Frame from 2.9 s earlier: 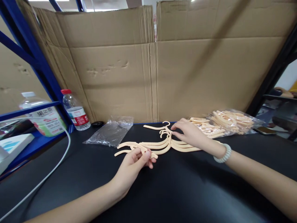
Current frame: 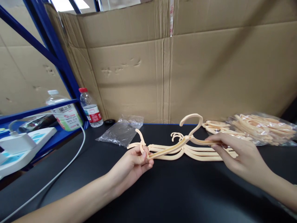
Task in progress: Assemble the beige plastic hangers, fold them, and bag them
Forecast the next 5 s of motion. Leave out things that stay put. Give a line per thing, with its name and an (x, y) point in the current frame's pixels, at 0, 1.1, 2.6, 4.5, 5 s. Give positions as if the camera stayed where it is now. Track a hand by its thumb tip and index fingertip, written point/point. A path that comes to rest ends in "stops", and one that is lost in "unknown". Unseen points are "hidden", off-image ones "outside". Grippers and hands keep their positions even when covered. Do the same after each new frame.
beige folding plastic hanger: (187, 139) (178, 136) (183, 152) (181, 152) (181, 152)
beige curved hanger end piece: (142, 142) (133, 143) (149, 150) (126, 158) (126, 158)
left hand: (152, 152)/(147, 155) (143, 151)/(144, 146) (165, 192)/(176, 166) (160, 162)/(168, 151) (161, 164)/(168, 151)
right hand: (215, 145)/(208, 143) (217, 153)/(204, 145) (197, 162)/(195, 141) unknown

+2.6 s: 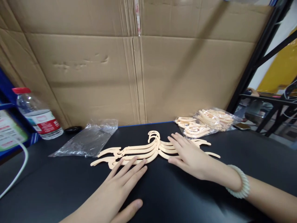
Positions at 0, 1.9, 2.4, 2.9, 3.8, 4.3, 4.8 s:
beige folding plastic hanger: (157, 152) (155, 152) (155, 152) (155, 152) (162, 140) (159, 144) (153, 141)
beige curved hanger end piece: (108, 161) (71, 180) (71, 180) (71, 180) (107, 169) (116, 153) (127, 155)
left hand: (138, 199)/(148, 168) (135, 168)/(143, 154) (135, 169)/(143, 154) (142, 192)/(156, 172) (145, 180)/(154, 188) (132, 161)/(125, 141) (130, 154)/(135, 153)

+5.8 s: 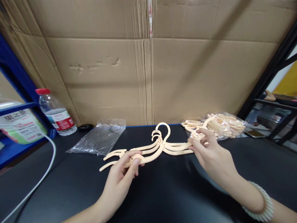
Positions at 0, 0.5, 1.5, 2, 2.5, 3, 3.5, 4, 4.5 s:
beige folding plastic hanger: (163, 146) (163, 146) (161, 144) (162, 147) (165, 178) (159, 174) (159, 175) (159, 177) (159, 180)
beige curved hanger end piece: (136, 159) (137, 160) (134, 158) (135, 159) (143, 161) hidden hidden hidden hidden
left hand: (139, 158)/(141, 154) (139, 158)/(141, 155) (138, 155)/(140, 153) (140, 157)/(140, 154) (148, 164)/(145, 152) (151, 169)/(151, 156) (150, 167)/(154, 156) (152, 166)/(154, 162) (152, 168)/(153, 164)
right hand: (193, 144)/(190, 141) (194, 144)/(189, 140) (189, 150)/(186, 138) (194, 141)/(192, 132) (180, 157)/(182, 159) (177, 186)/(161, 167) (179, 193)/(161, 168) (179, 204)/(162, 177) (178, 210)/(165, 191)

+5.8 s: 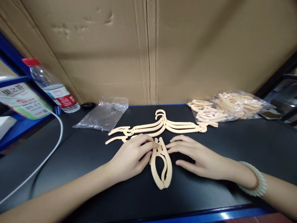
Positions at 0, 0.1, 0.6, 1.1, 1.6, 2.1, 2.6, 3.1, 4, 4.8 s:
beige folding plastic hanger: (165, 126) (165, 126) (165, 126) (165, 126) (165, 126) (164, 125) (163, 121) (170, 108) (162, 116) (162, 116)
left hand: (150, 151)/(162, 148) (150, 150)/(161, 147) (148, 149)/(161, 146) (147, 148)/(159, 145) (143, 147)/(146, 149) (143, 147)/(146, 148) (142, 146)/(146, 146) (142, 141)/(145, 142) (142, 135)/(144, 128) (142, 134)/(144, 126)
right hand: (178, 163)/(165, 154) (177, 163)/(166, 155) (180, 158)/(170, 153) (183, 151)/(173, 148) (195, 125)/(191, 126) (191, 131)/(189, 131) (190, 128)/(190, 129) (198, 117)/(199, 119) (193, 124)/(189, 122) (197, 121)/(189, 119)

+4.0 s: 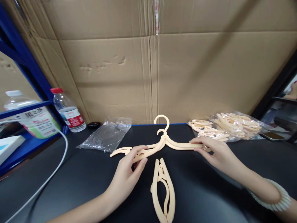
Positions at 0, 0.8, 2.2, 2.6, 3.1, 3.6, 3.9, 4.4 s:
beige folding plastic hanger: (163, 191) (163, 191) (163, 191) (163, 191) (163, 191) (163, 191) (173, 198) (163, 175)
beige folding plastic hanger: (165, 138) (164, 138) (169, 171) (167, 179) (167, 178) (169, 174) (185, 152) (181, 172)
left hand: (145, 158)/(148, 149) (145, 156)/(147, 148) (149, 157)/(144, 157) (157, 164)/(154, 164) (162, 169)/(158, 166) (164, 171)/(162, 166) (173, 205)/(179, 186) (161, 201)/(176, 197)
right hand: (196, 146)/(191, 144) (199, 144)/(191, 141) (195, 146)/(191, 139) (182, 178)/(174, 172) (186, 198)/(170, 178) (187, 206)/(166, 178) (196, 158)/(183, 144) (182, 184)/(171, 167)

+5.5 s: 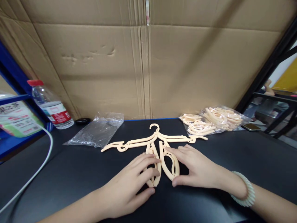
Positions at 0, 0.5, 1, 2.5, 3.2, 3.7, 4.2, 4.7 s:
beige folding plastic hanger: (157, 135) (157, 135) (157, 136) (162, 117) (156, 133) (155, 130) (154, 130) (157, 136)
left hand: (151, 189)/(165, 179) (138, 156)/(137, 161) (138, 162)/(141, 164) (129, 143)/(126, 134) (136, 146)/(137, 141) (135, 146)/(136, 142) (136, 146)/(136, 142) (133, 143)/(131, 138)
right hand: (171, 185)/(163, 152) (190, 131)/(186, 132) (186, 141)/(181, 139) (189, 130)/(187, 128) (188, 134)/(182, 131) (193, 134)/(183, 130) (186, 134)/(182, 125) (189, 132)/(184, 128)

